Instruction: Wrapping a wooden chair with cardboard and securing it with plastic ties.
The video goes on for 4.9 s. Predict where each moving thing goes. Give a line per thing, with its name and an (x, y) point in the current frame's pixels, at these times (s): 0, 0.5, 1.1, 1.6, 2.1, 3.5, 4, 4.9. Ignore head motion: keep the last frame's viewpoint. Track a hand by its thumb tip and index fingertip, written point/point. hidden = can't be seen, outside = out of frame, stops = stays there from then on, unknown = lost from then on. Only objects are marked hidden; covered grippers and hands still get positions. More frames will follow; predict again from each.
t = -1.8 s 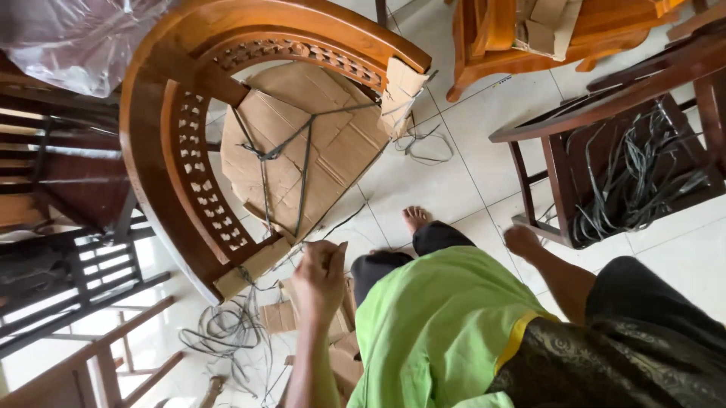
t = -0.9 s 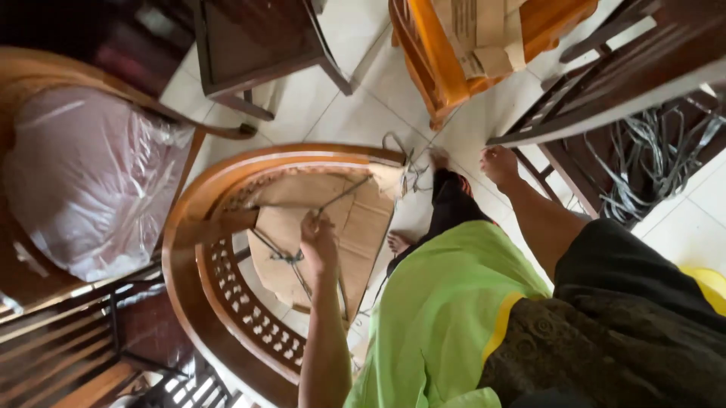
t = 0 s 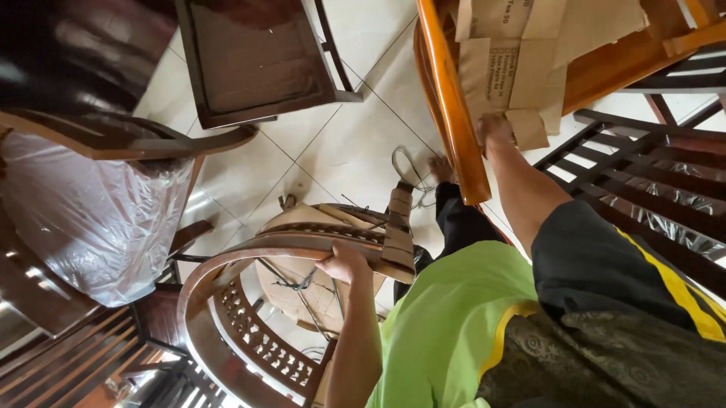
creased brown cardboard sheet: (513, 62) (598, 36) (473, 223) (273, 282) (278, 275) (300, 246) (331, 247) (295, 231)
left hand: (341, 247)/(325, 250) (337, 245)/(330, 248) (298, 296)/(324, 274) (213, 372)/(199, 359) (281, 310)/(239, 329) (318, 252)/(302, 257) (298, 279)/(294, 267) (288, 247)/(265, 245)
right hand: (475, 121)/(488, 119) (594, 77)/(595, 69) (372, 385)/(396, 392) outside (385, 300)/(382, 292) (383, 309)/(391, 306) (411, 290)/(416, 288) (383, 268)/(371, 250)

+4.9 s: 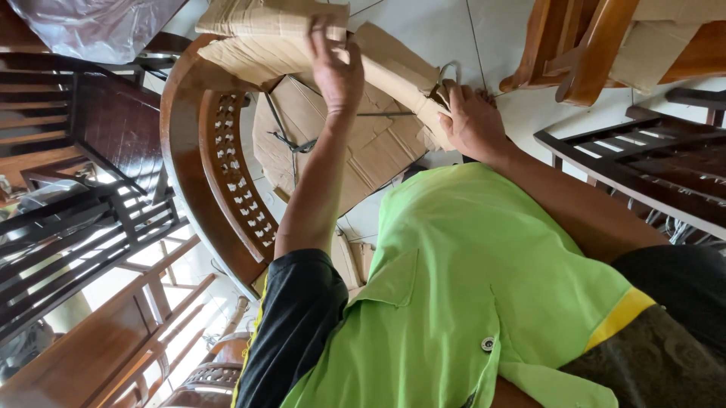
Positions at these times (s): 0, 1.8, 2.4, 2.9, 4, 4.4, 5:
creased brown cardboard sheet: (340, 51) (403, 95) (358, 70) (373, 70) (312, 40) (299, 56) (348, 81)
left hand: (351, 37)/(332, 11) (366, 122)/(360, 122) (408, 114)/(423, 120) (391, 102)/(412, 103) (417, 87)/(400, 88) (408, 98)/(391, 91) (425, 98)/(407, 96)
right hand: (445, 116)/(449, 83) (417, 85)/(426, 65) (411, 88)/(415, 68) (403, 88)/(410, 66) (404, 102)/(412, 75) (403, 88)/(401, 75) (442, 132)/(450, 112)

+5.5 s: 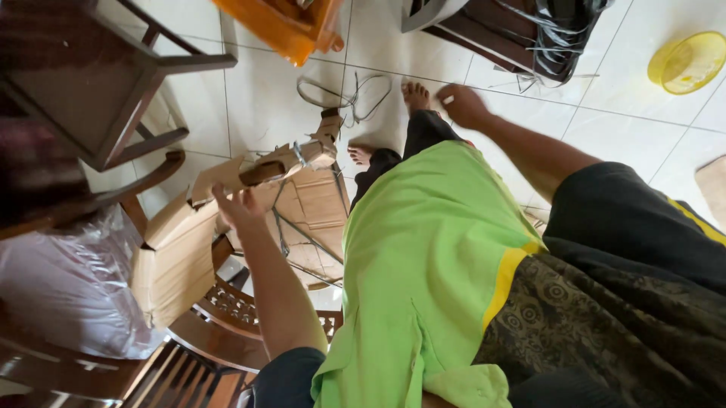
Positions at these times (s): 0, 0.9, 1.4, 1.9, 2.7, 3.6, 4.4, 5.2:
creased brown cardboard sheet: (184, 232) (186, 231) (179, 242) (189, 236) (197, 211) (226, 184) (241, 209) (220, 206)
dark grey plastic tie: hidden (550, 17) (385, 119) (170, 211) (239, 205) (262, 176) (301, 147) (300, 143)
left hand: (211, 180)/(219, 182) (217, 188)/(223, 189) (229, 178)/(232, 182) (232, 209)/(241, 189) (244, 185)/(247, 182) (287, 176)/(295, 167) (273, 147)/(281, 139) (260, 183)/(273, 178)
right hand: (434, 103)/(429, 98) (560, 20)/(555, 5) (413, 117)/(405, 116) (169, 202)/(168, 207) (221, 196)/(219, 196) (221, 205)/(208, 174) (237, 127)/(247, 122) (270, 130)/(276, 134)

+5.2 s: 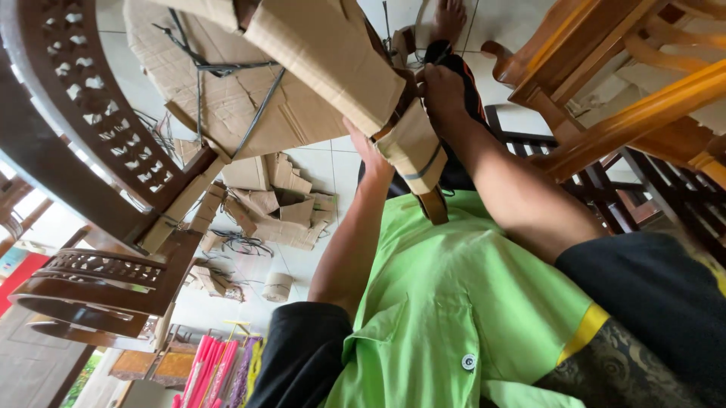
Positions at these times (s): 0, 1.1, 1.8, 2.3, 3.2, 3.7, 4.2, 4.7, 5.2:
creased brown cardboard sheet: (312, 57) (300, 146) stops
dark grey plastic tie: (427, 165) (444, 139) (444, 153) (441, 159) (432, 163) (433, 160) (429, 161) (422, 161) (438, 169)
left hand: (367, 119)/(370, 121) (427, 159)/(433, 153) (424, 145)/(421, 128) (425, 159)/(431, 151) (436, 144)/(438, 135) (431, 149)/(428, 145) (424, 141)/(419, 142) (421, 146)/(415, 141) (434, 157)/(428, 149)
right hand: (420, 75)/(415, 82) (459, 118)/(446, 124) (470, 158)/(463, 167) (474, 163)/(457, 156) (425, 189)/(432, 186) (445, 166)/(436, 154) (427, 175)/(425, 164) (427, 168)/(426, 169) (443, 173)/(434, 173)

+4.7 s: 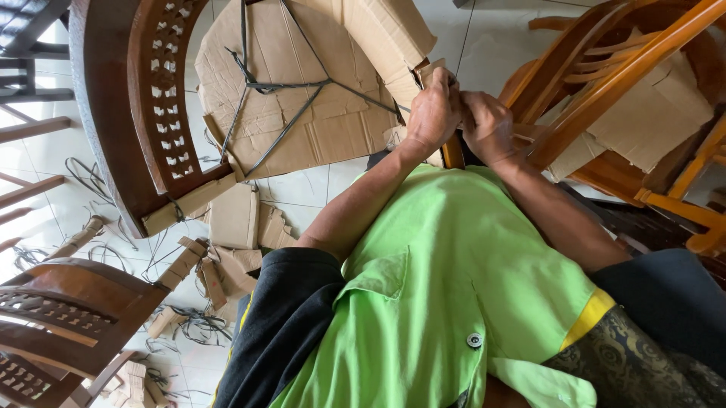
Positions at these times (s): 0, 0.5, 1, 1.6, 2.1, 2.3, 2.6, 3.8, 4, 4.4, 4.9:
creased brown cardboard sheet: (380, 27) (380, 27) (380, 27) (380, 27) (380, 27) (380, 27) (380, 27) (393, 31) (393, 30) (398, 41) (398, 41)
dark grey plastic tie: (458, 96) (468, 110) (466, 112) (441, 111) (440, 113) (438, 112) (438, 111) (444, 113) (443, 109) (441, 105) (447, 100)
left hand: (454, 92)/(450, 88) (465, 100)/(459, 95) (463, 115)/(458, 112) (424, 118)/(420, 122) (426, 118)/(419, 126) (426, 119)/(424, 125) (426, 114)/(421, 123) (427, 50)/(406, 63) (428, 68)/(415, 77) (441, 113)/(438, 101) (442, 103)/(443, 100)
right hand: (463, 100)/(462, 100) (471, 118)/(463, 119) (470, 114)/(467, 113) (467, 100)/(467, 105) (465, 104)/(463, 106) (466, 105)/(466, 108) (474, 104)/(474, 109) (466, 108)/(463, 84) (454, 109)/(454, 88) (452, 104)/(461, 106) (444, 104)/(453, 99)

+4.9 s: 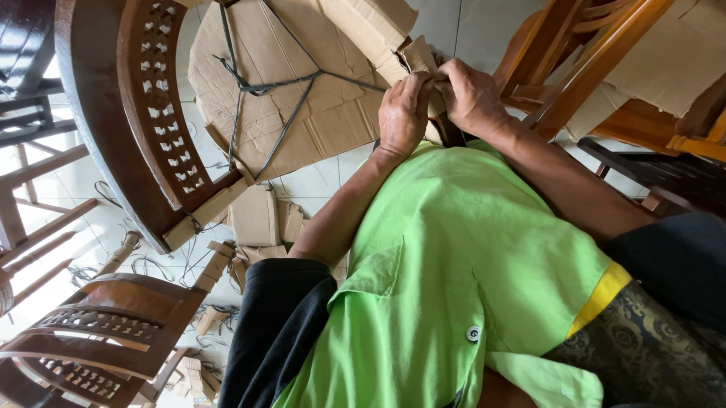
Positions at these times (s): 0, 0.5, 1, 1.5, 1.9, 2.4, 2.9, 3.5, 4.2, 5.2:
dark grey plastic tie: (434, 79) (433, 80) (438, 79) (441, 78) (439, 83) (438, 81) (439, 86) (440, 87) (437, 90) (431, 95)
left hand: (430, 84)/(430, 80) (429, 85)/(423, 76) (439, 91)/(435, 58) (433, 90)/(435, 70) (447, 98)/(438, 92) (430, 91)/(435, 81) (434, 100)/(435, 90) (430, 97)/(427, 96) (407, 108)/(414, 105) (391, 112)/(406, 102)
right hand: (433, 83)/(442, 76) (446, 85)/(442, 83) (441, 81)/(445, 80) (453, 82)/(449, 85) (450, 85)/(446, 88) (445, 83)/(446, 86) (449, 90)/(453, 81) (475, 74)/(456, 79) (477, 67)/(464, 79) (451, 94)/(451, 112)

